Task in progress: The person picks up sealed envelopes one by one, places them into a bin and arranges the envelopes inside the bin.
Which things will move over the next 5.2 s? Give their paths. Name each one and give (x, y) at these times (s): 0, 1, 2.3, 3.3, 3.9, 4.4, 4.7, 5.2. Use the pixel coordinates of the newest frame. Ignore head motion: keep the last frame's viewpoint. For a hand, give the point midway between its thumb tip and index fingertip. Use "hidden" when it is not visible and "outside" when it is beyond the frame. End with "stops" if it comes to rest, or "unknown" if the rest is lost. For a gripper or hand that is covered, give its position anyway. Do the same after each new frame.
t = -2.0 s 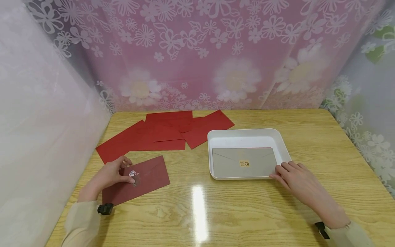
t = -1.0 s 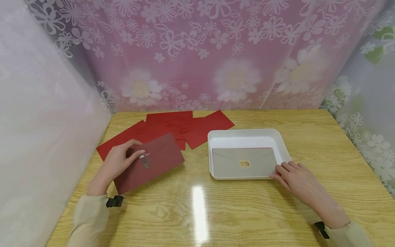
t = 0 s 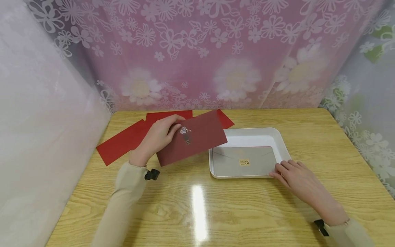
maroon envelope with flower emblem: (189, 138) (246, 140) (245, 160) stops
red envelope: (224, 121) (224, 121) (224, 121) (224, 121) (224, 121) (208, 127) (206, 128) (204, 123)
left hand: (188, 125) (243, 127) (237, 151) (225, 130) (197, 124) (194, 133) (193, 135) (194, 123)

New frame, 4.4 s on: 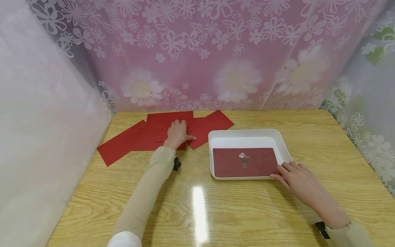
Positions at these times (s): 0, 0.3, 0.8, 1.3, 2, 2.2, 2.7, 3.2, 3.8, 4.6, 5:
red envelope: (209, 128) (207, 129) (205, 124) (203, 119) (206, 114) (216, 114) (242, 126) (246, 144) (245, 158) stops
left hand: (195, 134) (194, 136) (195, 124) (190, 115) (194, 107) (201, 107) (222, 116) (231, 131) (232, 144) (231, 141) (210, 127)

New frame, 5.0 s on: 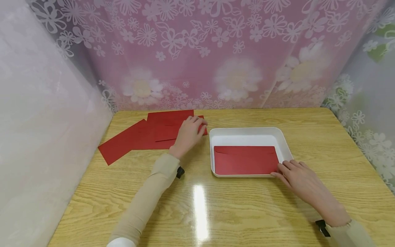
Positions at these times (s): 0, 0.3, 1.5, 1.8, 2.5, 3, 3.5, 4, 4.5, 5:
red envelope: (177, 128) (177, 128) (179, 128) (179, 127) (182, 127) (195, 116) (223, 116) (250, 126) (250, 145) (246, 158)
left hand: (210, 126) (192, 122) (175, 129) (176, 124) (178, 119) (186, 109) (210, 108) (235, 116) (241, 132) (241, 143)

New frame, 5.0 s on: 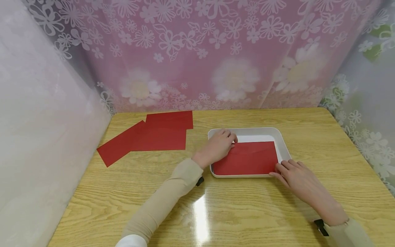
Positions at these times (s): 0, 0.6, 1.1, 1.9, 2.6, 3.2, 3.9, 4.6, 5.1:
red envelope: (158, 139) (158, 139) (158, 139) (158, 139) (160, 142) (164, 148) (169, 144) (186, 128) (207, 127)
left hand: (239, 143) (238, 148) (223, 132) (169, 126) (164, 135) (167, 142) (174, 134) (188, 117) (210, 115)

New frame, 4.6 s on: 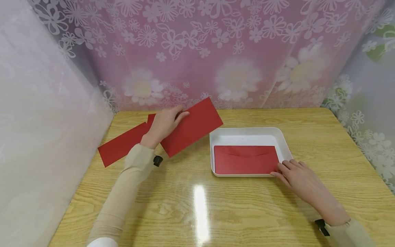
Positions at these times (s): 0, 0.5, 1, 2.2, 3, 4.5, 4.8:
red envelope: (188, 127) (209, 126) (241, 126) (246, 158) stops
left hand: (190, 117) (212, 114) (244, 114) (248, 147) (229, 129) (133, 137) (135, 141)

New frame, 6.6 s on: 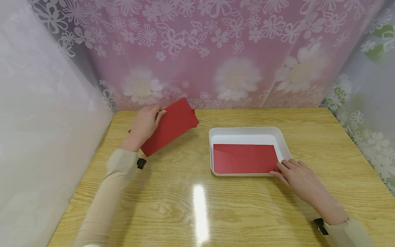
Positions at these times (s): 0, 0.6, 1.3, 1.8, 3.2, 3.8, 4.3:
red envelope: (165, 127) (205, 122) (248, 132) (246, 147) (245, 159) stops
left hand: (169, 113) (211, 108) (255, 122) (254, 136) (237, 135) (193, 115) (172, 120)

